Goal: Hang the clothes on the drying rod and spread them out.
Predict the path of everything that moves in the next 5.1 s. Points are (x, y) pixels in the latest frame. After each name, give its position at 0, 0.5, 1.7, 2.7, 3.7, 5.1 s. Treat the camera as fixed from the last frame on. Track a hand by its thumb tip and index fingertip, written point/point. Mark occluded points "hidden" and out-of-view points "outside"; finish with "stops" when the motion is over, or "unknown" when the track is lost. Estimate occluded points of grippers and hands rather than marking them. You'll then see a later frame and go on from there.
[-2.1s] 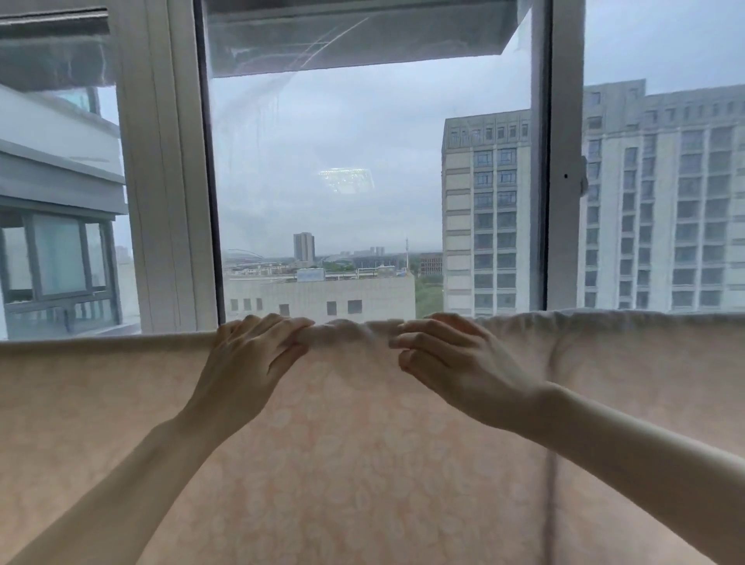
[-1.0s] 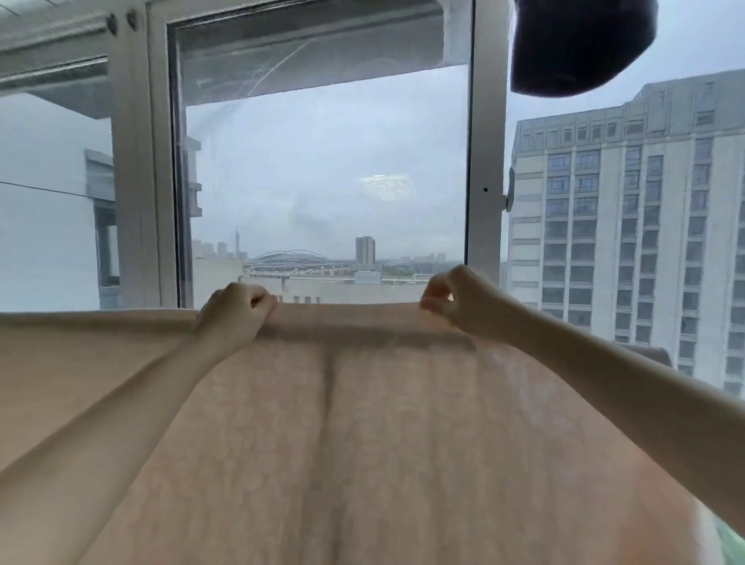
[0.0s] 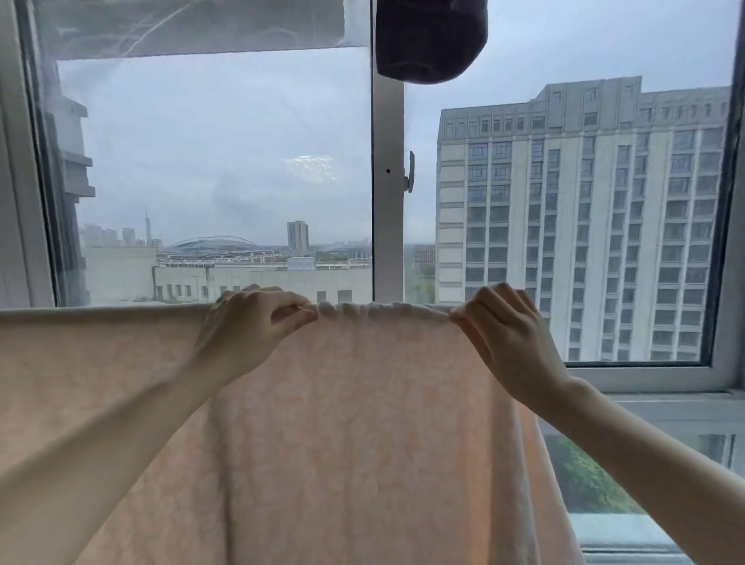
peach patterned sheet: (309, 433) (332, 421) (331, 425) (180, 439) outside outside
left hand: (321, 306)/(315, 308) (340, 283)/(341, 290) (393, 290)/(395, 303) (177, 315)/(184, 304) outside outside
right hand: (456, 317)/(463, 316) (459, 286)/(454, 282) (473, 297)/(463, 306) (251, 315)/(263, 305) outside outside

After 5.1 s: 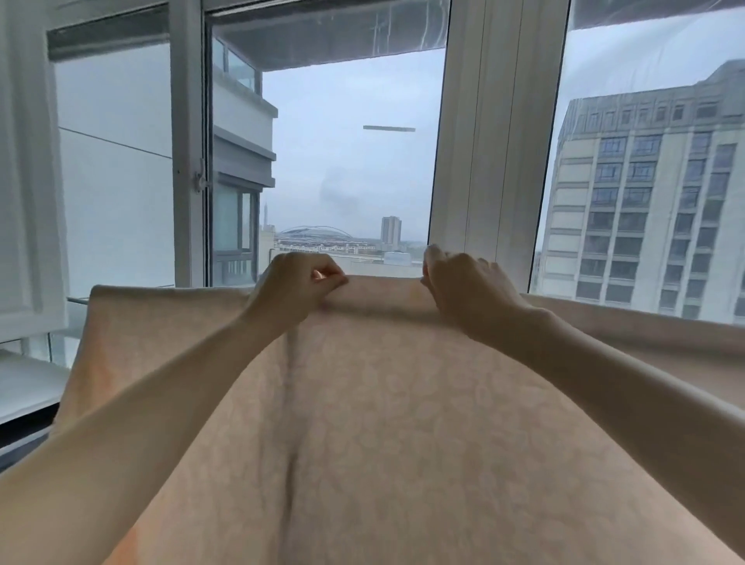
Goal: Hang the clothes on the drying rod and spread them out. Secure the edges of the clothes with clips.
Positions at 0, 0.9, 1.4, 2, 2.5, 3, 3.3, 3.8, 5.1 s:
peach patterned sheet: (396, 425) (267, 412) (214, 379) (189, 370) (175, 395) (228, 481) stops
left hand: (347, 279)/(342, 280) (175, 304)/(182, 288) (107, 302)/(117, 288) (85, 278)/(91, 279) (71, 298)/(70, 330) outside outside outside outside
right hand: (430, 273)/(437, 276) (226, 298)/(237, 284) (177, 280)/(184, 282) (160, 255)/(165, 256) (108, 294)/(126, 288) outside outside outside outside

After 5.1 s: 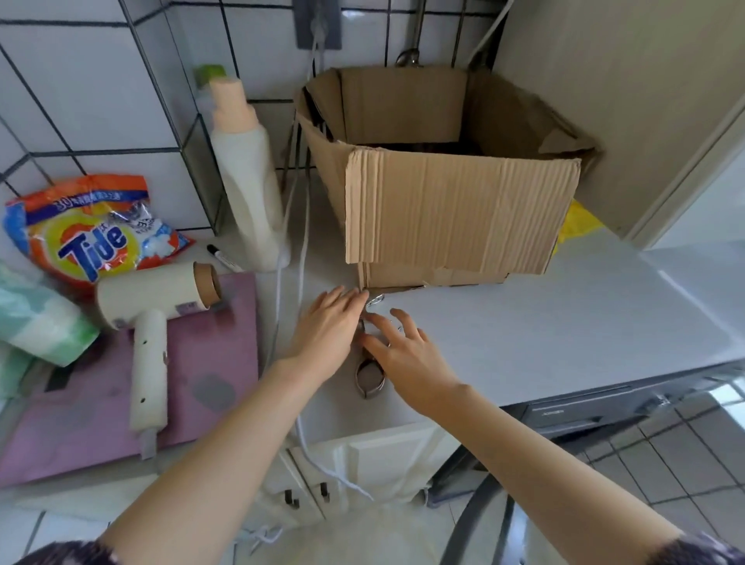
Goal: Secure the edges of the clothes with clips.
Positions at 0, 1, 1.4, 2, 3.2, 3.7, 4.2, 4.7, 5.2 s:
metal clothes clip: (372, 302) (382, 339) (493, 447) outside hidden hidden hidden hidden hidden
metal clothes clip: (369, 367) (465, 364) (589, 503) outside hidden hidden hidden hidden hidden
left hand: (344, 317)/(362, 280) (394, 333)/(376, 293) (509, 454)/(491, 397) outside unknown
right hand: (405, 383)/(370, 342) (470, 379)/(490, 354) (579, 512)/(622, 491) outside unknown

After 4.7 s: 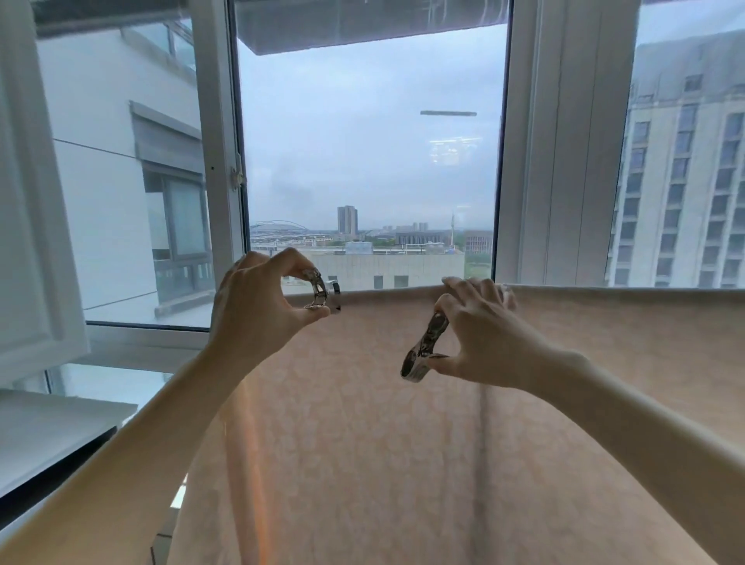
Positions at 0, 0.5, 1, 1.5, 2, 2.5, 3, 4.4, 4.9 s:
metal clothes clip: (324, 292) (331, 288) (332, 274) (332, 274) hidden hidden hidden hidden hidden
metal clothes clip: (424, 350) (424, 354) (428, 351) (569, 362) outside outside outside outside outside
left hand: (337, 313)/(315, 275) (344, 308)/(335, 265) (390, 297)/(402, 254) (520, 315)/(527, 281) (628, 335)/(688, 289) outside outside outside outside
right hand: (418, 364)/(440, 315) (416, 369)/(441, 325) (421, 367)/(440, 314) (576, 384)/(569, 314) outside outside outside outside outside

